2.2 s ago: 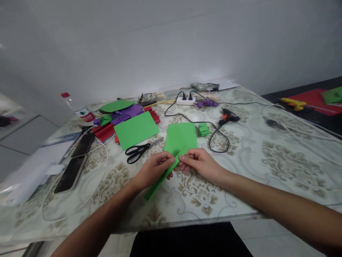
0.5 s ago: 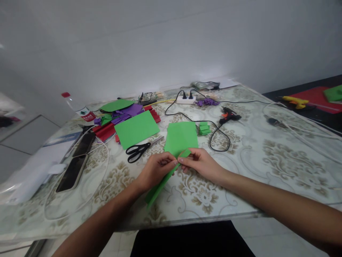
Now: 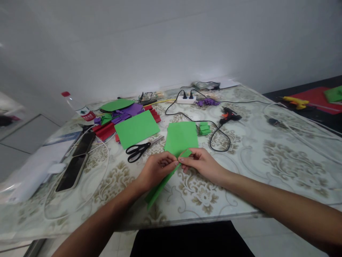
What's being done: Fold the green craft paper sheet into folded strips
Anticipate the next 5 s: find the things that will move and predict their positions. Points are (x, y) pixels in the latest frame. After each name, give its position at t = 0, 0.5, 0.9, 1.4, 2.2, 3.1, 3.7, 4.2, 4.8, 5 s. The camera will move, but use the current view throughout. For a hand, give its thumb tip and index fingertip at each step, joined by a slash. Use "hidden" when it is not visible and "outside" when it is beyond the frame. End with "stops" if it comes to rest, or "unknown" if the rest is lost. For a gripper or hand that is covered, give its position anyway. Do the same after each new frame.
long folded green paper strip: (167, 178) (166, 180) (167, 177) (167, 176) (165, 179) (164, 180) (175, 157) (176, 160) (180, 180) (178, 176)
left hand: (178, 162)/(178, 164) (178, 162)/(175, 165) (178, 162)/(175, 165) (178, 163)/(176, 165) (179, 163)/(175, 165) (178, 162)/(176, 164) (176, 160)/(171, 161) (178, 161)/(172, 163) (178, 179)/(180, 177) (173, 174)/(171, 174)
right hand: (178, 160)/(179, 163) (180, 154)/(182, 157) (180, 153)/(182, 156) (179, 156)/(180, 157) (179, 156)/(180, 159) (179, 157)/(180, 160) (186, 142)/(188, 145) (180, 153)/(183, 154) (175, 175)/(184, 186) (176, 172)/(188, 187)

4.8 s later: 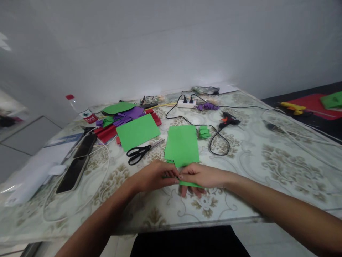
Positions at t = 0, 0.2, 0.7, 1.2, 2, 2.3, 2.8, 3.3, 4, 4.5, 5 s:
long folded green paper strip: (181, 183) (178, 179) (182, 166) (187, 176) (188, 190) (190, 196) (191, 193) (189, 196) (193, 197) (196, 196) (197, 194)
left hand: (179, 182)/(180, 180) (173, 177)/(172, 177) (161, 144)/(160, 148) (172, 154)/(169, 155) (176, 158)/(170, 156) (179, 163)/(173, 160) (177, 161)/(174, 156) (180, 166)/(179, 160) (179, 172)/(180, 162) (178, 169)/(180, 164) (177, 167)/(179, 163)
right hand: (176, 178)/(184, 189) (176, 175)/(188, 190) (179, 158)/(182, 172) (176, 164)/(177, 173) (173, 173)/(178, 180) (174, 172)/(177, 176) (176, 165)/(180, 171) (179, 161)/(180, 167) stops

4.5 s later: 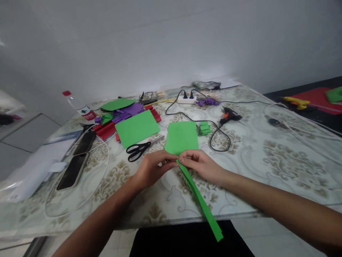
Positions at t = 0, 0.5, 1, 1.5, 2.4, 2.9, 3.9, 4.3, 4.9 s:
left hand: (178, 165)/(179, 160) (176, 164)/(178, 160) (177, 164)/(178, 162) (177, 164)/(179, 161) (174, 159)/(174, 161) (176, 162)/(174, 167) (173, 159)/(172, 165) (171, 158)/(170, 163) (175, 158)/(174, 163)
right hand: (178, 159)/(180, 166) (178, 159)/(179, 165) (177, 160)/(179, 167) (177, 159)/(180, 166) (177, 159)/(180, 166) (176, 161)/(178, 166) (176, 163)/(177, 172) (176, 164)/(177, 174) (175, 165)/(177, 175)

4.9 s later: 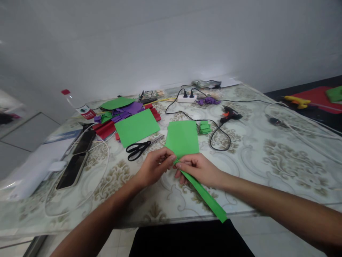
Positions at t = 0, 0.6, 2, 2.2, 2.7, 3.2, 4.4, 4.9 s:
long folded green paper strip: (197, 186) (194, 178) (189, 177) (191, 176) (190, 177) (187, 177) (177, 171) (177, 168)
left hand: (175, 157)/(174, 163) (174, 156)/(173, 155) (177, 167)/(173, 171) (177, 167)/(173, 171) (177, 168)/(173, 171) (174, 168)/(172, 171) (172, 166)/(170, 170) (176, 167)/(176, 169)
right hand: (175, 164)/(177, 174) (174, 162)/(177, 174) (175, 168)/(176, 181) (177, 166)/(174, 179) (176, 171)/(177, 185) (175, 173)/(182, 188) (178, 172)/(178, 184) (177, 173)/(180, 186)

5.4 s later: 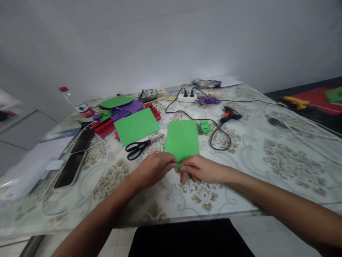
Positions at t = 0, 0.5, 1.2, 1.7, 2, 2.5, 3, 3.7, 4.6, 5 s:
long folded green paper strip: (178, 166) (179, 167) (178, 165) (177, 163) (177, 161) (177, 160) (177, 159) (177, 158) (177, 157) (177, 149)
left hand: (175, 164)/(176, 166) (176, 166)/(177, 167) (175, 166)/(177, 168) (172, 162)/(173, 164) (173, 162)/(175, 164) (172, 160)/(173, 162) (173, 160)/(174, 161) (172, 158)/(173, 160) (173, 157)/(174, 160) (167, 151)/(166, 153)
right hand: (178, 168)/(182, 183) (178, 168)/(181, 183) (178, 168)/(180, 180) (177, 163)/(179, 173) (177, 161)/(179, 167) (178, 160)/(180, 163) (178, 160)/(180, 162) (179, 156)/(179, 160) (180, 154)/(181, 155) (187, 141)/(189, 144)

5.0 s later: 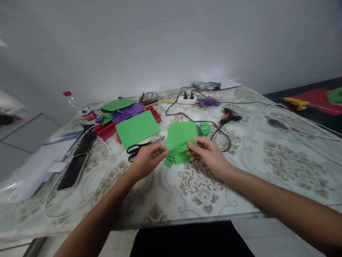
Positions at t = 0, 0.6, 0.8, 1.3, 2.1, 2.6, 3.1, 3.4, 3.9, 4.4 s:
long folded green paper strip: (177, 151) (177, 164) (177, 163) (178, 168) (176, 164) (177, 163) (178, 159) stops
left hand: (167, 152)/(167, 154) (175, 164)/(175, 165) (170, 160)/(171, 161) (176, 168)/(176, 168) (171, 163)/(172, 164) (171, 162)/(171, 163) (161, 152)/(160, 154) (156, 142)/(154, 145) (167, 149)/(165, 150) (176, 156)/(174, 160)
right hand: (187, 142)/(189, 145) (179, 165)/(180, 172) (181, 162)/(182, 170) (179, 169)/(181, 178) (180, 165)/(179, 171) (181, 165)/(180, 171) (180, 159)/(180, 166) (180, 158)/(180, 166) (179, 159)/(179, 168) (177, 161)/(177, 168)

